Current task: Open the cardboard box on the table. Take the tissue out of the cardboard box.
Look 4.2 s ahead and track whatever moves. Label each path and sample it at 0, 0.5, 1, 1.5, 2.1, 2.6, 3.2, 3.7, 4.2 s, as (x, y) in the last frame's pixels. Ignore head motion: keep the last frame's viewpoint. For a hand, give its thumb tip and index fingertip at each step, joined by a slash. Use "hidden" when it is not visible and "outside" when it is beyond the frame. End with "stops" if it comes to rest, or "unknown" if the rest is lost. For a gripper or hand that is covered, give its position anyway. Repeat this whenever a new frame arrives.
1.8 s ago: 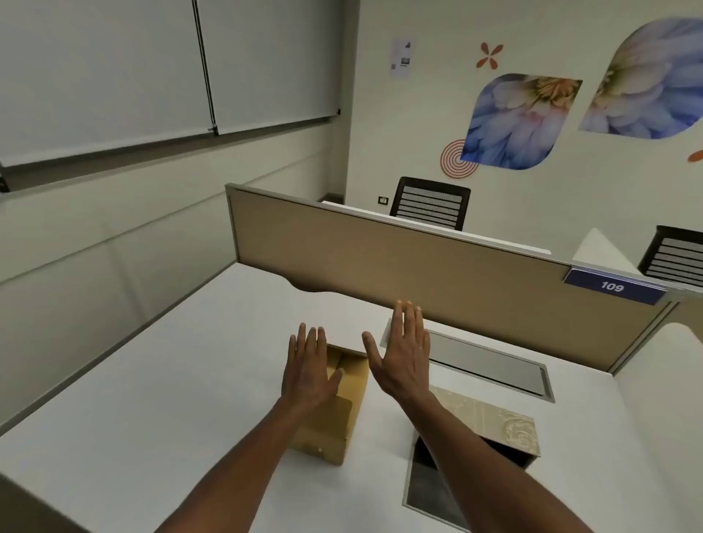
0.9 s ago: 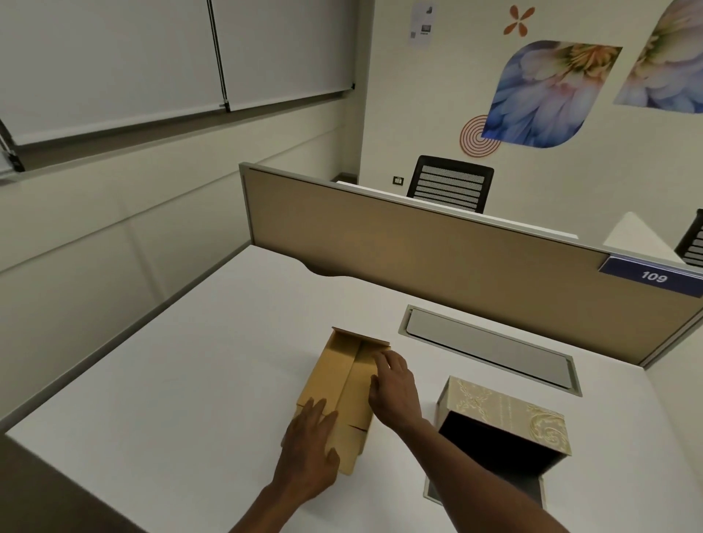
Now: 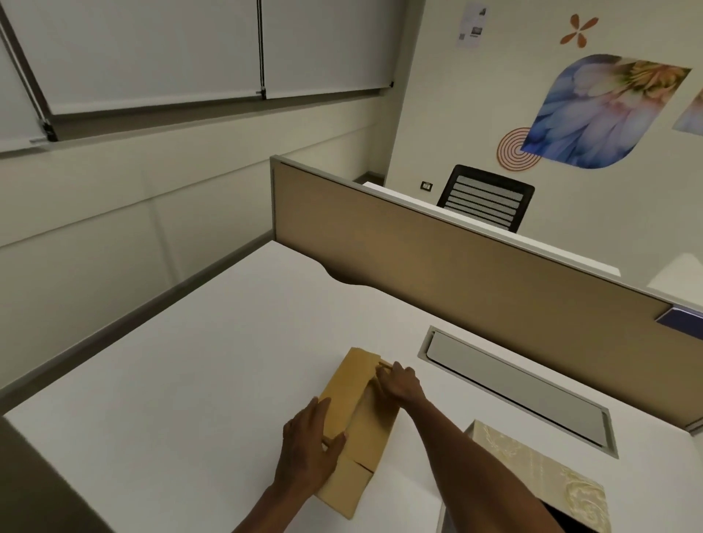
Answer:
brown cardboard box: (356, 424) (345, 423) (355, 423) (366, 426) (367, 424) (369, 424) (366, 423) (370, 425) (368, 433)
left hand: (346, 429)/(325, 394) (290, 387)/(300, 396) (325, 408)/(318, 381) (319, 415)/(316, 387) (322, 414)/(317, 390) (324, 418)/(317, 392) (323, 418)/(315, 392) (318, 418)/(315, 392) (324, 410)/(310, 382)
right hand: (379, 368)/(395, 369) (359, 390)/(394, 366) (400, 377)/(404, 363) (418, 416)/(437, 407) (347, 388)/(360, 405) (344, 384)/(356, 405) (340, 385)/(358, 404) (339, 385)/(340, 404) (342, 380)/(352, 383)

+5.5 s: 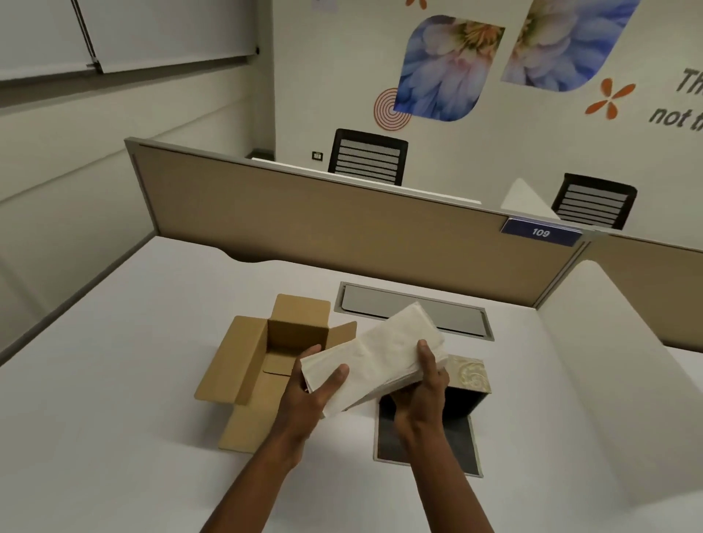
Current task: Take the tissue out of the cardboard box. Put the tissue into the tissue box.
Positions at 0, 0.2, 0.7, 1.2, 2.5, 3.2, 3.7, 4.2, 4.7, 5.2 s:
stack of white tissues: (373, 360) (396, 380) (445, 444) (437, 466) (433, 467) (440, 489) (441, 488) (440, 440) (435, 424) (433, 421)
left hand: (345, 367)/(321, 344) (364, 375)/(345, 354) (417, 418)/(391, 402) (420, 440)/(381, 424) (402, 441)/(377, 419) (407, 517)/(398, 445) (405, 509)/(399, 452) (408, 431)/(397, 432) (401, 401)/(378, 401) (399, 404)/(384, 400)
right hand: (417, 345)/(421, 347) (440, 365)/(440, 361) (507, 427)/(474, 441) (485, 463)/(472, 469) (486, 458)/(467, 466) outside/(478, 478) (465, 531)/(477, 478) (470, 448)/(466, 451) (474, 411)/(472, 434) (477, 406)/(476, 418)

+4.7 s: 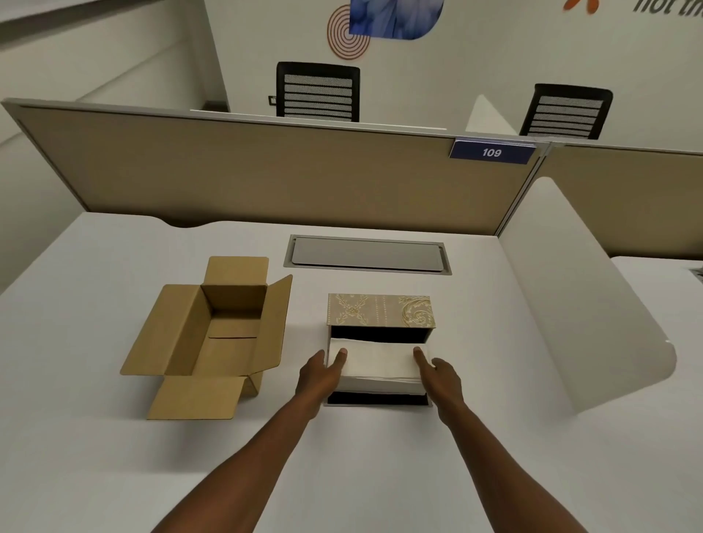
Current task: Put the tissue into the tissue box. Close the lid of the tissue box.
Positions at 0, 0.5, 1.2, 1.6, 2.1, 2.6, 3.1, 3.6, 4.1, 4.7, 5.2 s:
stack of white tissues: (377, 366) (379, 361) (381, 360) (380, 360) (380, 359) (380, 361) (381, 361) (380, 371) (382, 380) (378, 382) (380, 366)
beige patterned tissue box: (380, 327) (380, 327) (380, 327) (380, 327) (380, 327) (380, 322) (379, 321) (380, 336) (380, 347) (378, 352) (379, 355)
left hand: (343, 349)/(325, 351) (342, 351)/(331, 349) (342, 351)/(327, 344) (342, 351)/(328, 344) (343, 348)/(327, 345) (388, 393)/(389, 357) (386, 413)/(393, 364) (388, 417)/(391, 364) (384, 419)/(390, 367) (382, 420)/(389, 370) (361, 452)/(371, 407)
right hand: (417, 348)/(417, 370) (421, 343)/(425, 353) (422, 353)/(421, 360) (423, 352)/(423, 360) (424, 352)/(421, 364) (413, 319)/(423, 299) (379, 328)/(385, 293) (379, 349)/(383, 307) (371, 354)/(374, 312) (363, 355)/(370, 335) (363, 362)/(370, 342)

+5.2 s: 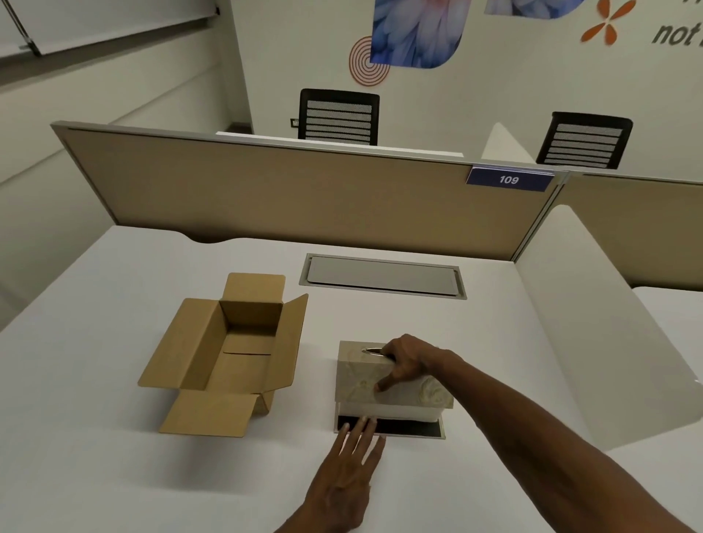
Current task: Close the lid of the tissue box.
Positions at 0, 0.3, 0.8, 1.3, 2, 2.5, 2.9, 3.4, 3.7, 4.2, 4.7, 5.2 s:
stack of white tissues: (390, 411) (390, 411) (390, 411) (390, 411) (390, 411) (390, 411) (390, 411) (390, 411) (390, 411) (390, 411) (396, 377) (393, 373)
beige patterned tissue box: (392, 380) (391, 385) (394, 390) (394, 390) (395, 393) (393, 390) (393, 393) (392, 395) (392, 395) (392, 394) (393, 379) (392, 377)
left hand: (370, 480)/(382, 433) (377, 483)/(377, 433) (369, 484)/(364, 438) (354, 477)/(340, 433) (378, 420)/(373, 380) (358, 410)/(368, 372) (357, 410)/(366, 375) (358, 419)/(370, 380) (363, 422)/(370, 380) (353, 429)/(367, 386) (348, 396)/(372, 365) (361, 416)/(370, 365)
right hand: (375, 386)/(383, 365) (374, 400)/(384, 368) (375, 413)/(385, 383) (376, 425)/(385, 381) (372, 425)/(385, 394) (390, 426)/(407, 398) (394, 429)/(407, 406) (405, 432)/(418, 394) (407, 432)/(421, 392) (417, 433)/(427, 387) (419, 412)/(428, 368) (423, 416)/(423, 366)

